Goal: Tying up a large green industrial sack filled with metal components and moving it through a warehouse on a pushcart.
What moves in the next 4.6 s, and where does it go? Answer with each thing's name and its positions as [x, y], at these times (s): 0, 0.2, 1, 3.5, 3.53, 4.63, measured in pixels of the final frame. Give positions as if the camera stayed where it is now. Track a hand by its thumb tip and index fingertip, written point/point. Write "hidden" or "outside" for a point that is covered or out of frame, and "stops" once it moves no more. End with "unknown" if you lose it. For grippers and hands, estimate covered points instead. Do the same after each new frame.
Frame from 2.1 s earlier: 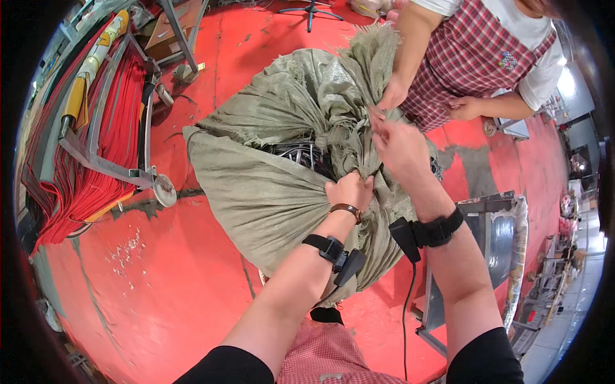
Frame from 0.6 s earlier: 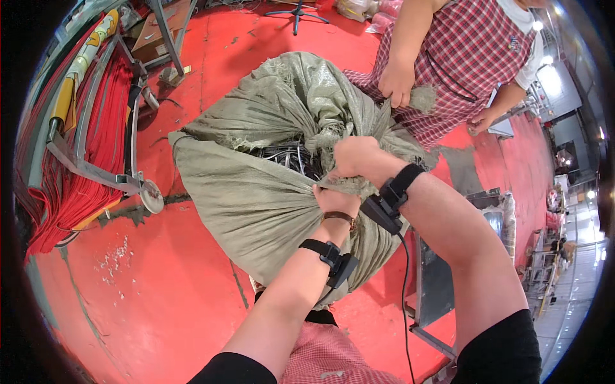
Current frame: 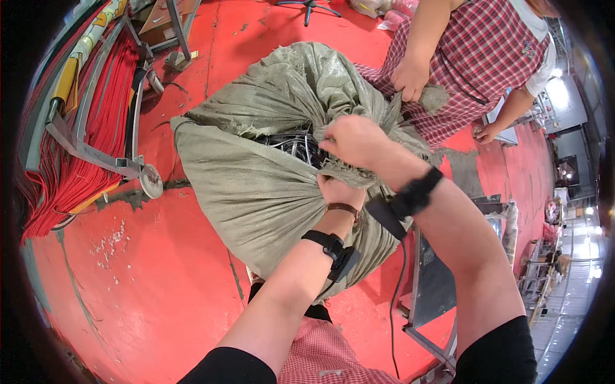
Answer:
large green woven sack: [298, 168] [295, 166] [294, 180] [279, 289] [281, 288] [326, 200]
left hand: [365, 173]/[354, 157] [361, 175]/[349, 171] [307, 216]/[322, 217] [275, 311]/[274, 317] [273, 312]/[273, 318] [327, 216]/[350, 212]
right hand: [340, 136]/[339, 130] [360, 136]/[366, 132] [390, 121]/[374, 123] [249, 361]/[254, 354] [249, 361]/[256, 354] [358, 347]/[352, 336]

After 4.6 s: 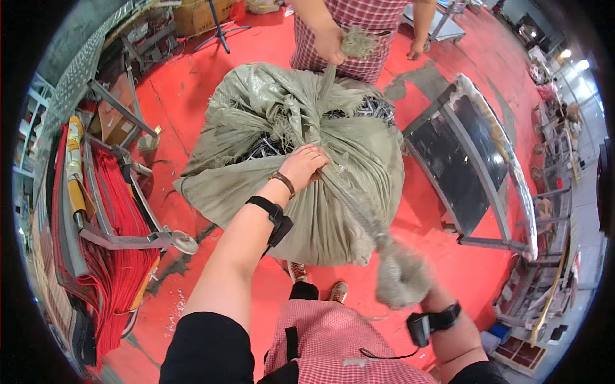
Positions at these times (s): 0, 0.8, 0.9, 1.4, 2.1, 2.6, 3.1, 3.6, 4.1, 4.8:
left hand: [313, 173]/[326, 160] [324, 141]/[316, 148] [324, 140]/[314, 149] [320, 136]/[290, 102] [310, 120]/[313, 120] [312, 121]/[311, 119] [327, 120]/[336, 133] [336, 158]/[343, 164] [325, 192]/[331, 198] [314, 229]/[318, 236]
right hand: [386, 250]/[380, 246] [340, 88]/[353, 90] [331, 87]/[341, 82] [329, 92]/[329, 93] [326, 124]/[319, 113] [341, 105]/[343, 105] [334, 133]/[333, 130] [336, 178]/[338, 179] [326, 214]/[325, 215] [314, 253]/[313, 253]

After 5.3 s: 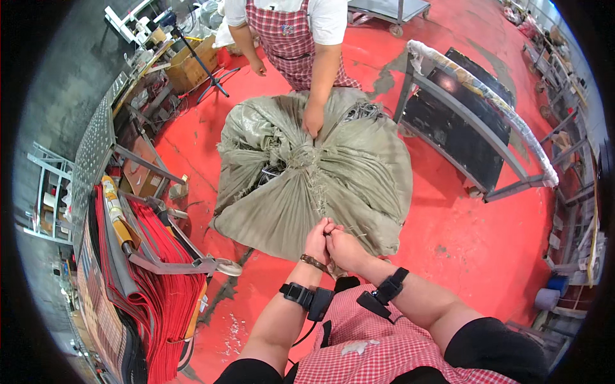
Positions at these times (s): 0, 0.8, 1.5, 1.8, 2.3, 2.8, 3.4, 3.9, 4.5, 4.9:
large green woven sack: [312, 175] [312, 172] [318, 172] [318, 172] [318, 172] [304, 178] [309, 172] [332, 160] [437, 154] [467, 173]
black platform pushcart with wrapped handle: [456, 120] [456, 120] [476, 135] [477, 160] [477, 182] stops
left hand: [325, 217]/[330, 223] [292, 218]/[283, 211] [344, 254]/[337, 252] [340, 238]/[335, 235] [255, 249]/[249, 244] [229, 217]/[222, 205] [235, 240]/[236, 237] [228, 236]/[233, 232] [396, 264]/[416, 246] [469, 246]/[470, 244]
right hand: [329, 238]/[331, 241] [444, 142]/[458, 117] [499, 163]/[503, 150] [521, 213]/[525, 202] [484, 197]/[476, 186] [389, 231]/[388, 226] [381, 261]/[382, 259] [391, 262]/[394, 258] [577, 242]/[577, 224] [546, 272]/[551, 264]

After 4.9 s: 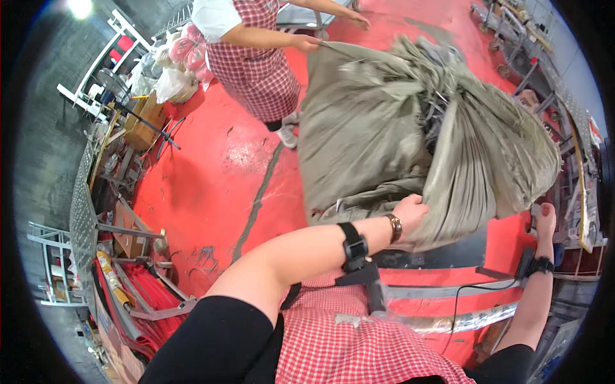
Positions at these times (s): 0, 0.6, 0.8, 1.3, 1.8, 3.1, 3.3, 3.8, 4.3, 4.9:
large green woven sack: [418, 144] [394, 146] [394, 146] [394, 146] [420, 140] [439, 155] [439, 158] [454, 133] [469, 95] [486, 66]
black platform pushcart with wrapped handle: [447, 257] [418, 255] [400, 265] [402, 267] [450, 264] [433, 278] [430, 272] [448, 238] [476, 174] [511, 117]
left hand: [430, 210]/[432, 209] [277, 269]/[278, 262] [244, 289]/[244, 287] [270, 290]/[270, 279] [387, 282]/[402, 265] [334, 258]/[342, 253] [335, 232]/[343, 228] [352, 173]/[356, 167] [395, 119]/[396, 118] [448, 86]/[451, 81]
right hand: [542, 221]/[545, 211] [431, 306]/[434, 306] [438, 303]/[440, 306] [430, 294]/[433, 299] [443, 267]/[446, 264] [453, 303]/[450, 311] [450, 290]/[447, 298] [452, 246]/[451, 252] [508, 220]/[505, 230] [542, 154]/[541, 162]

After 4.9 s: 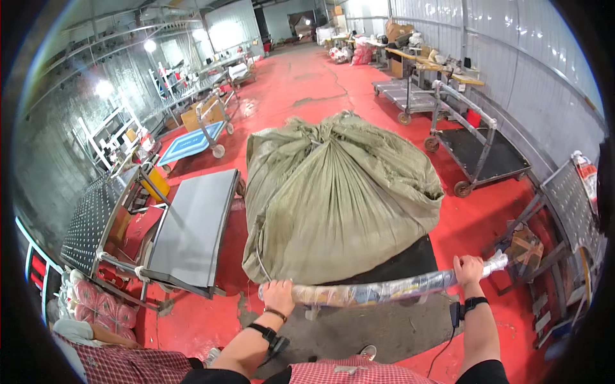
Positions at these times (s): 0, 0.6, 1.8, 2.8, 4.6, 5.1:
large green woven sack: [336, 197] [342, 142] [333, 111] [320, 96] [307, 82] [306, 81]
black platform pushcart with wrapped handle: [389, 269] [388, 170] [367, 114] [337, 96] [317, 82] [315, 81]
left hand: [290, 293]/[290, 285] [313, 196]/[312, 190] [301, 124]/[301, 121] [304, 104]/[304, 103] [299, 87]/[299, 86] [296, 85]/[296, 84]
right hand: [457, 257]/[462, 264] [434, 160]/[440, 168] [383, 107]/[389, 112] [360, 94]/[362, 95] [334, 81]/[335, 82] [328, 79]/[329, 81]

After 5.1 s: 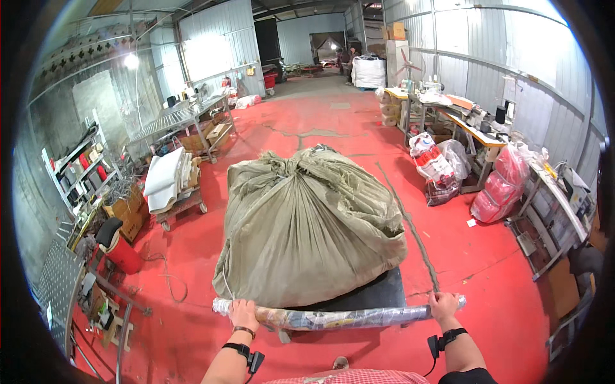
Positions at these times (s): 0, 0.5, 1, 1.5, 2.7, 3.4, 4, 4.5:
large green woven sack: [309, 228] [309, 164] [315, 132] [318, 113] [317, 91] [317, 83] [311, 81] [308, 78]
black platform pushcart with wrapped handle: [360, 298] [342, 211] [343, 163] [341, 134] [333, 103] [331, 92] [326, 90] [321, 85]
left hand: [254, 313]/[253, 307] [270, 228]/[269, 222] [283, 177]/[283, 172] [297, 144]/[297, 140] [307, 110]/[307, 109] [310, 95]/[307, 93] [302, 96]/[300, 95] [300, 87]/[298, 88]
right hand: [432, 294]/[433, 300] [407, 212]/[410, 218] [387, 163]/[391, 169] [379, 135]/[382, 140] [359, 103]/[361, 105] [351, 91]/[353, 93] [341, 88]/[343, 90] [334, 85]/[336, 87]

